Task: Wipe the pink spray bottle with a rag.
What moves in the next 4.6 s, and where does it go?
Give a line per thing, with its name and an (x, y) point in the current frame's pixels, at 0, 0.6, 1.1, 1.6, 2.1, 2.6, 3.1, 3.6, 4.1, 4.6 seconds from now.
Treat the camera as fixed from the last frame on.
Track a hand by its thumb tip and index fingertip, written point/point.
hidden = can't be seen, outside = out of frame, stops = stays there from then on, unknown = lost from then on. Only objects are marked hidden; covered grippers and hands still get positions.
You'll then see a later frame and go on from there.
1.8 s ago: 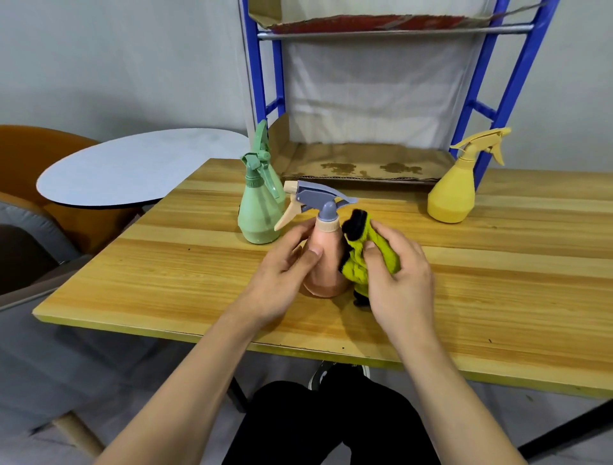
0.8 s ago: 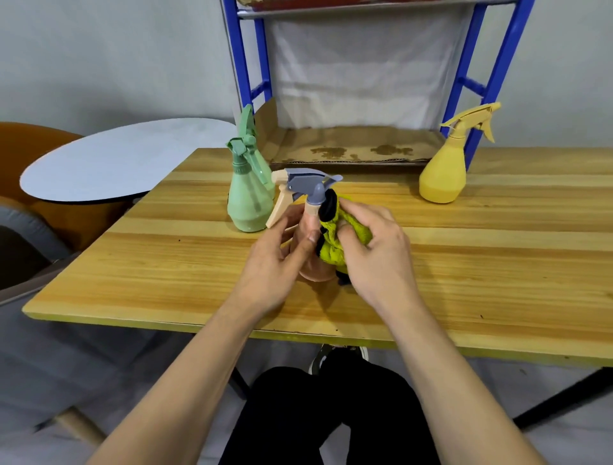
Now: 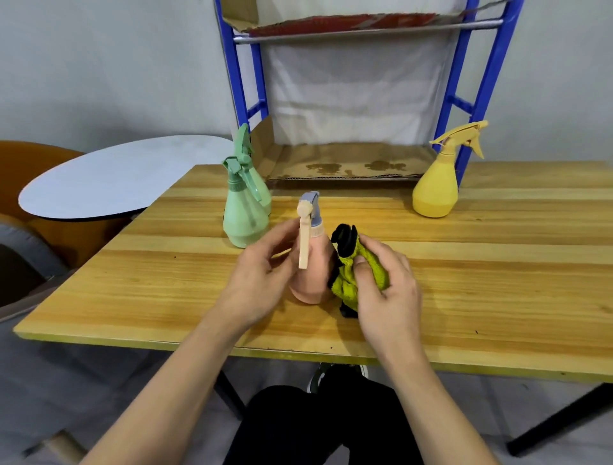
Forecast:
pink spray bottle: (312, 253) (312, 250) (311, 251) (307, 235) (303, 229) (315, 236) (326, 268) (320, 257) stops
yellow-green rag with black trim: (352, 268) (333, 253) (339, 281) (352, 270) (358, 269) (371, 262) (348, 252) (374, 182) (333, 190) (379, 241)
left hand: (305, 248)/(306, 222) (311, 247)/(311, 221) (312, 248)/(306, 222) (307, 217)/(307, 214) (300, 212)/(299, 192) (314, 225)/(313, 216) (329, 246)/(325, 247) (350, 278)/(313, 239) (329, 282)/(308, 234) (331, 281)/(303, 235)
right hand: (356, 256)/(356, 229) (339, 245)/(337, 218) (345, 272)/(344, 243) (362, 240)/(355, 235) (355, 234)/(340, 237) (354, 238)/(356, 240) (351, 241)/(338, 251) (366, 178)/(367, 165) (331, 177)/(332, 191) (365, 255)/(380, 234)

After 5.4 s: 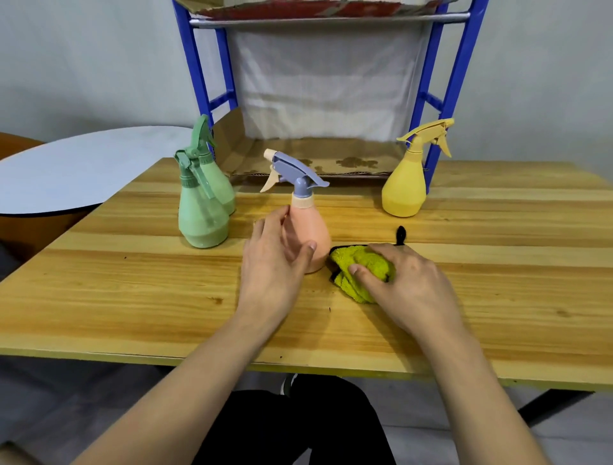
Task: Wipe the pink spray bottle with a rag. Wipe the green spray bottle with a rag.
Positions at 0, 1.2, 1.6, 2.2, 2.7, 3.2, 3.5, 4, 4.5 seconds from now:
pink spray bottle: (305, 221) (329, 171) stops
yellow-green rag with black trim: (361, 269) (356, 267) (320, 264) (321, 263) (350, 267) (310, 227) (307, 221) (324, 243) (360, 159)
green spray bottle with round sticker: (199, 207) (199, 207) (193, 205) (205, 223) (252, 266) (254, 268) (256, 266) (264, 266) (258, 266)
left hand: (313, 242)/(286, 203) (274, 220)/(271, 206) (183, 198)/(165, 184) (212, 210)/(193, 195) (268, 255)/(247, 234) (255, 256)/(250, 225) (258, 255)/(253, 224) (268, 254)/(259, 219) (261, 257)/(251, 224)
right hand: (356, 265)/(369, 244) (347, 261)/(359, 239) (314, 273)/(320, 249) (316, 285)/(325, 257) (348, 277)/(353, 260) (308, 217)/(326, 207) (274, 225)/(289, 202) (303, 230)/(310, 216) (341, 152)/(365, 130)

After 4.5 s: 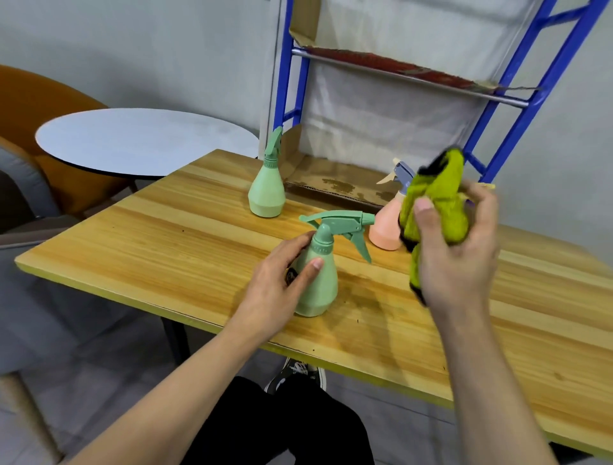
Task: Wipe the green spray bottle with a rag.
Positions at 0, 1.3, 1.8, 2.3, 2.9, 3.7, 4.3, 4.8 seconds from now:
yellow-green rag with black trim: (437, 206) (336, 154) (336, 182) (359, 190) (361, 247) (347, 253) (343, 271) (349, 281)
left hand: (322, 261)/(314, 231) (321, 297)/(300, 250) (322, 296)/(299, 249) (324, 294)/(299, 248) (324, 294)/(299, 248) (298, 239)/(305, 214) (313, 257)/(320, 225) (313, 254)/(318, 222)
right hand: (424, 197)/(445, 185) (317, 150)/(334, 158) (339, 165)/(346, 186) (375, 180)/(370, 188) (377, 218)/(363, 225) (348, 259)/(357, 238) (346, 260)/(343, 248) (346, 261)/(335, 257)

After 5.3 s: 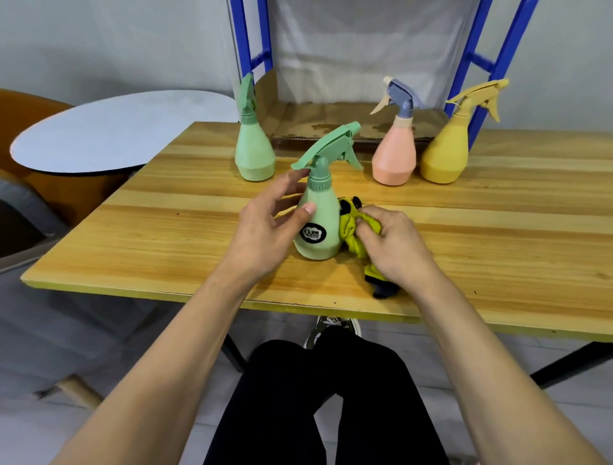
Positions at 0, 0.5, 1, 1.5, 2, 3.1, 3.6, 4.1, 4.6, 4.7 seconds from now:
yellow-green rag with black trim: (362, 238) (368, 229) (352, 207) (338, 220) (326, 211) (346, 237) (342, 225) (358, 242) (352, 239) (351, 237)
green spray bottle with round sticker: (319, 205) (318, 209) (308, 208) (312, 209) (309, 206) (306, 206) (314, 210) (322, 211) (315, 208) (311, 208)
left hand: (311, 206)/(309, 172) (315, 207)/(307, 185) (299, 203)/(299, 179) (305, 205)/(302, 180) (299, 204)/(296, 179) (295, 206)/(294, 180) (317, 214)/(303, 194) (327, 212)/(304, 197) (323, 211)/(299, 183) (327, 208)/(296, 176)
right hand: (356, 219)/(350, 211) (373, 210)/(366, 199) (356, 189)/(349, 172) (343, 195)/(327, 189) (336, 201)/(326, 182) (353, 223)/(348, 203) (345, 216)/(345, 198) (358, 217)/(346, 212) (355, 228)/(350, 216) (355, 226)/(350, 212)

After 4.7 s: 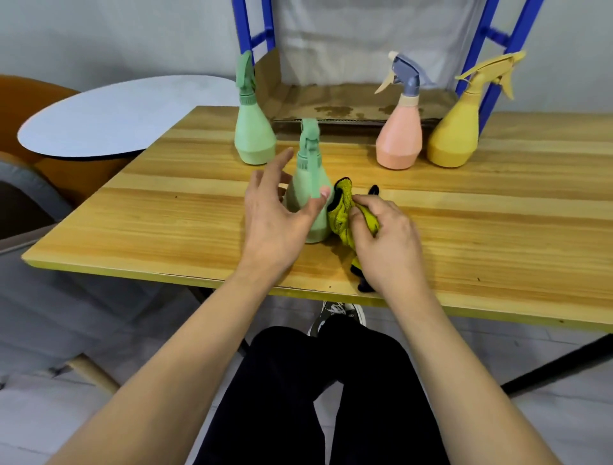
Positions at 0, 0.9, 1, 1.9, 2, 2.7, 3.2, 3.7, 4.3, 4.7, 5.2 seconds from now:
yellow-green rag with black trim: (351, 221) (335, 214) (335, 206) (337, 223) (338, 220) (331, 236) (351, 213) (353, 221) (366, 213) (378, 203) (382, 201)
green spray bottle with round sticker: (309, 190) (296, 179) (301, 181) (302, 175) (304, 172) (285, 134) (295, 155) (294, 179) (297, 168) (326, 147) (356, 111)
left hand: (325, 190)/(294, 156) (315, 169)/(305, 154) (314, 168)/(301, 152) (320, 175)/(310, 169) (317, 172)/(311, 166) (287, 142)/(283, 125) (293, 155)/(290, 142) (297, 170)/(287, 162) (297, 195)/(271, 163) (314, 177)/(288, 149) (343, 140)/(320, 121)
right hand: (355, 209)/(351, 195) (346, 191)/(338, 179) (341, 179)/(331, 166) (347, 199)/(341, 187) (353, 197)/(345, 185) (337, 174)/(323, 201) (348, 185)/(342, 182) (344, 224)/(351, 202) (366, 219)/(372, 202) (378, 208)/(387, 189) (377, 209)/(385, 188)

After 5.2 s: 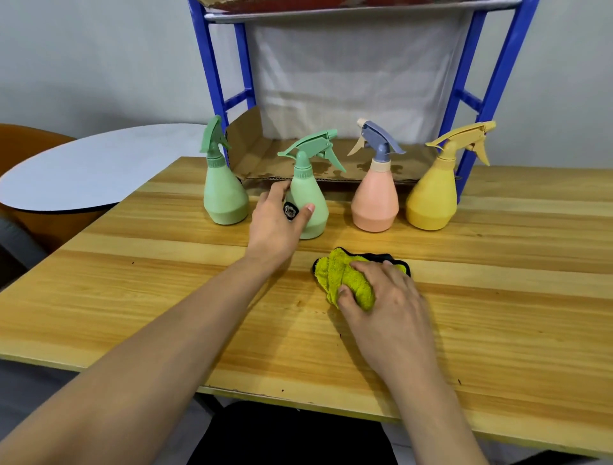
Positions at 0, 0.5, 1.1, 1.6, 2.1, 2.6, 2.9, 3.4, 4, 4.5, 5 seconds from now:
yellow-green rag with black trim: (349, 276) (346, 274) (341, 270) (338, 269) (340, 275) (349, 315) (383, 210) (315, 209) (345, 205) (247, 185) (228, 215)
green spray bottle with round sticker: (306, 193) (288, 184) stops
plain green spray bottle: (223, 182) (223, 182) (222, 177) (225, 190) (257, 241) (274, 271) (269, 272) (276, 274) (278, 275) (291, 271) (290, 278)
left hand: (311, 204)/(289, 183) (288, 202)/(273, 183) (238, 175)/(202, 168) (230, 192)/(208, 176) (259, 249)/(244, 217) (266, 241)/(253, 208) (262, 209)/(270, 195) (265, 210)/(275, 196) (267, 214)/(274, 195) (303, 304)/(278, 245) (301, 305)/(284, 252)
right hand: (343, 287)/(354, 260) (341, 285)/(354, 261) (338, 281)/(350, 261) (338, 277)/(351, 259) (333, 287)/(356, 270) (342, 300)/(359, 289) (402, 186)/(397, 184) (347, 177)/(330, 177) (383, 174)/(358, 185) (211, 184)/(243, 157) (183, 206)/(231, 193)

